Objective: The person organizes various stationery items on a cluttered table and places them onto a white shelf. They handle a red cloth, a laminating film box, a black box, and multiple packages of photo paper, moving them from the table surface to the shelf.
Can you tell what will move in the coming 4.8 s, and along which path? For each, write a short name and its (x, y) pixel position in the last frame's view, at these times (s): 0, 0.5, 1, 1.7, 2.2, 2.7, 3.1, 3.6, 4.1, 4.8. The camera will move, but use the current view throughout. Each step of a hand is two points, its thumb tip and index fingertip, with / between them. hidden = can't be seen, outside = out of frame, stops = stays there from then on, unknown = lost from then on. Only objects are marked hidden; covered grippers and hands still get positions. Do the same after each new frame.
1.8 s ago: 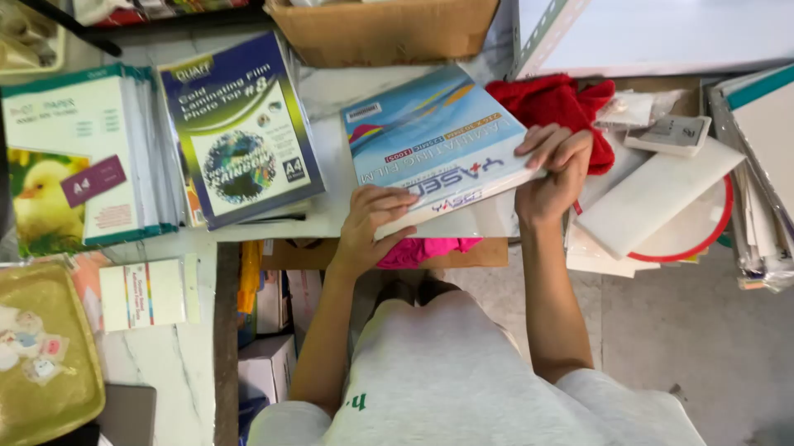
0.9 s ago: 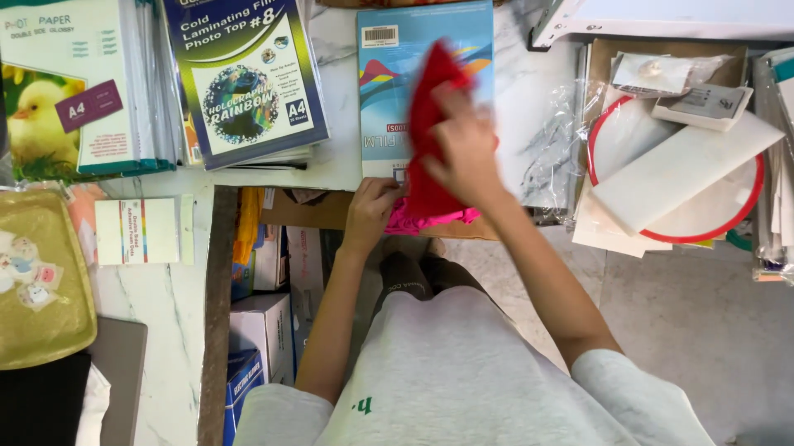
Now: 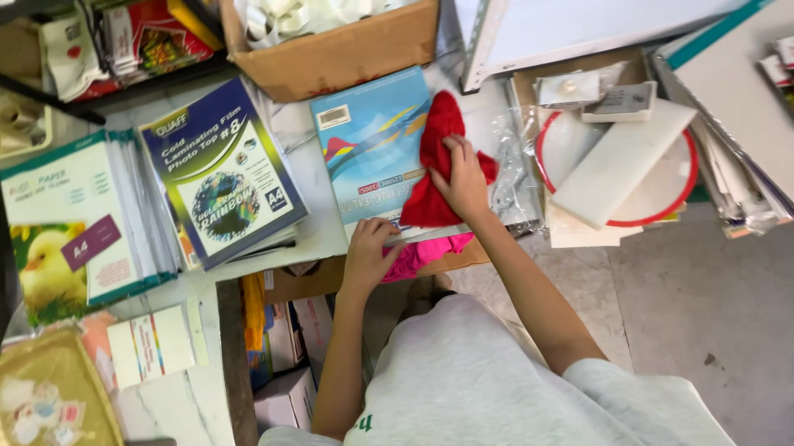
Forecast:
blue Yasen laminating film box: (380, 155) (375, 172) (382, 171) (398, 166) (405, 159) (398, 161) (388, 183) stops
red fluffy cloth: (444, 164) (461, 221) (489, 186) (549, 148) (549, 148) (549, 148) (537, 157) (541, 162) (770, 247) (750, 151)
left hand: (401, 245)/(395, 234) (418, 244)/(415, 236) (441, 229)/(441, 205) (472, 238)/(457, 198) (447, 236)/(442, 204) (432, 243)/(430, 214) (460, 244)/(460, 229) (536, 205)/(526, 154) outside (644, 161)/(674, 115)
right hand: (433, 170)/(448, 137) (455, 213)/(470, 181) (485, 207)/(515, 171) (470, 211)/(467, 178) (464, 241)/(465, 188) (453, 239)/(457, 208) (471, 234)/(479, 203) (570, 192)/(584, 177) outside (727, 161)/(781, 129)

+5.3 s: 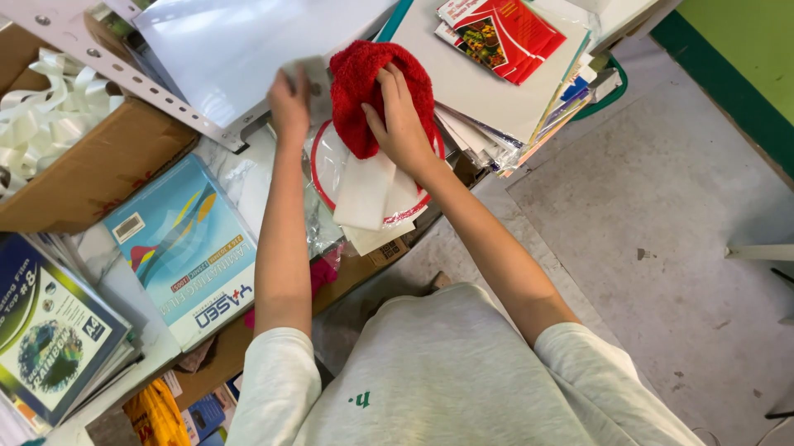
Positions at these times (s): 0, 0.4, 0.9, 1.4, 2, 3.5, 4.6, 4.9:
red fluffy cloth: (378, 97) (381, 113) (336, 131) (336, 131) (336, 131) (336, 131) (340, 103) (317, 122)
small white and gray box: (310, 87) (300, 140) (430, 101) (600, 49) outside outside hidden hidden
left hand: (307, 70)/(302, 78) (273, 126)/(291, 119) (410, 88)/(415, 87) (601, 23)/(603, 39) outside outside (404, 190)/(381, 184) (353, 240)/(331, 238)
right hand: (365, 108)/(375, 68) (342, 123)/(343, 111) (432, 106)/(432, 97) (596, 60)/(584, 57) outside outside (397, 183)/(369, 163) (325, 201)/(291, 180)

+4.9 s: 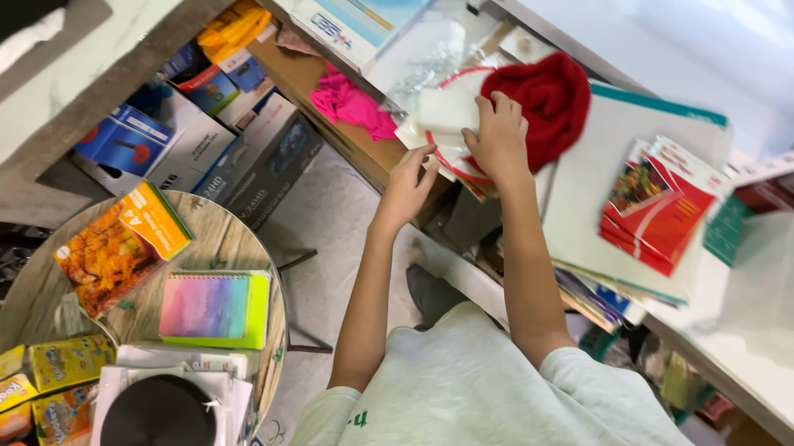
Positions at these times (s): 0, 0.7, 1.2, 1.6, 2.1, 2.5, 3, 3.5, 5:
blue Yasen laminating film box: (357, 20) (357, 20) (375, 20) (375, 19) (359, 21) (358, 35) (355, 37) (337, 29) (535, 9)
red fluffy cloth: (541, 105) (500, 93) stops
left hand: (436, 165)/(433, 145) (322, 80)/(323, 75) (324, 76)/(334, 81) (324, 69)/(338, 78) (321, 71)/(334, 77) (312, 78)/(325, 85) (291, 59)/(308, 65) (279, 65)/(292, 64) (466, 38)/(474, 33)
right hand: (466, 134)/(479, 97) (341, 86)/(354, 50) (355, 81)/(356, 48) (355, 83)/(354, 53) (316, 87)/(326, 64) (348, 85)/(356, 98) (322, 85)/(344, 81) (313, 78)/(333, 75) (536, 66)/(542, 59)

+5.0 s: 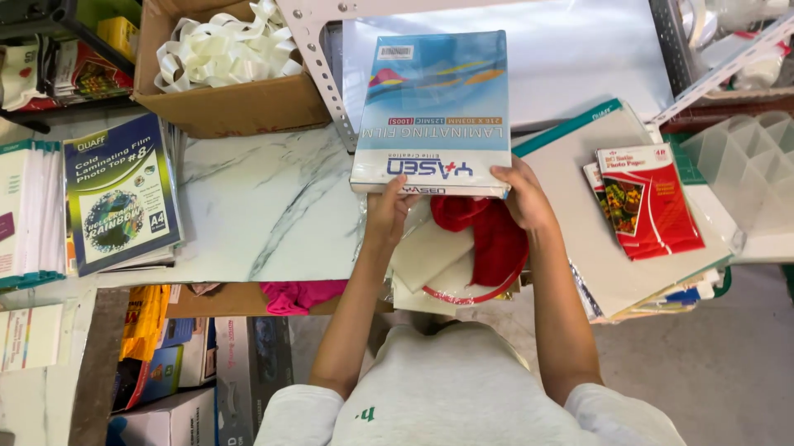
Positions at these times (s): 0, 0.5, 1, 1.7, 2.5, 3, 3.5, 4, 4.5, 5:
blue Yasen laminating film box: (434, 111) (420, 72) (414, 59) (413, 68) (409, 61) (419, 65) (462, 115) (426, 163) (423, 192) (447, 155)
left hand: (402, 178)/(400, 165) (399, 129)/(401, 121) (395, 117)/(404, 118) (394, 119)/(408, 132) (384, 123)/(396, 94) (387, 132)/(398, 110) (415, 147)/(418, 110) (344, 135)/(332, 105) (358, 207)/(361, 193) (378, 136)/(391, 137)
right hand: (495, 168)/(482, 150) (477, 105)/(468, 102) (464, 83)/(464, 74) (457, 97)/(471, 93) (458, 130)/(446, 86) (472, 133)/(462, 99) (497, 116)/(516, 89) (498, 151)/(505, 107) (482, 136)/(474, 132) (513, 196)/(510, 172)

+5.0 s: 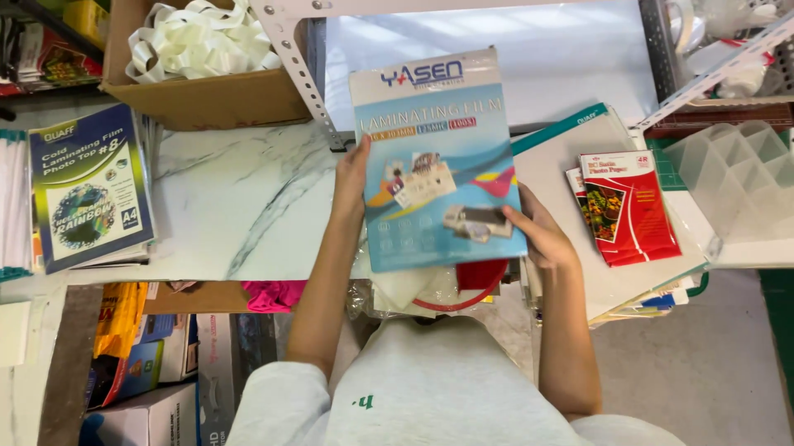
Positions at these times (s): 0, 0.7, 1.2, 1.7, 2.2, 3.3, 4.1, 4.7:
blue Yasen laminating film box: (437, 161) (408, 93) (405, 88) (396, 64) (392, 42) (401, 52) stops
left hand: (365, 139)/(379, 140) (393, 185)/(376, 145) (402, 166)/(394, 136) (394, 139)/(385, 105) (388, 108)/(388, 76) (405, 119)/(403, 85) (406, 120)/(403, 88) (405, 113)/(403, 82)
right hand: (504, 206)/(502, 181) (462, 119)/(463, 104) (421, 183)/(434, 129) (420, 142)/(413, 101) (413, 111)/(411, 70) (422, 118)/(421, 81) (414, 117)/(421, 82) (415, 110)/(419, 78)

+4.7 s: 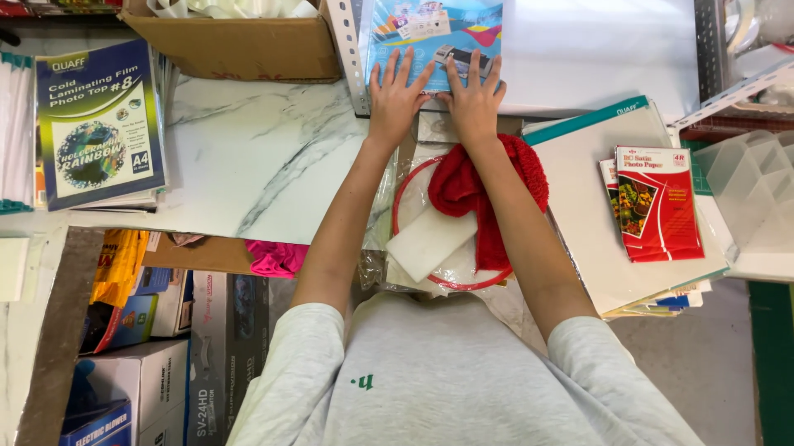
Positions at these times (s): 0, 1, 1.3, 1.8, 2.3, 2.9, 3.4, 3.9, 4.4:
blue Yasen laminating film box: (434, 27) (420, 70) (420, 70) (420, 70) (420, 70) (420, 70) (420, 70) hidden hidden
stack of navy Quaff cold laminating film packs: (101, 124) (101, 124) (101, 124) (101, 124) (127, 135) (141, 137) (156, 140) (156, 140) hidden
left hand: (430, 96)/(433, 61) (388, 139)/(392, 104) (327, 168)/(322, 139) (164, 224)/(153, 209) (124, 207)/(88, 200) (112, 211)/(83, 202) (149, 284)/(120, 275) (236, 415)/(217, 423) outside
right hand: (440, 94)/(449, 59) (397, 140)/(400, 102) (334, 175)/(326, 138) (208, 207)/(210, 183) (187, 187)/(215, 156) (206, 194)/(228, 161) (161, 275)/(131, 245) (235, 413)/(211, 420) (258, 422)/(240, 427)

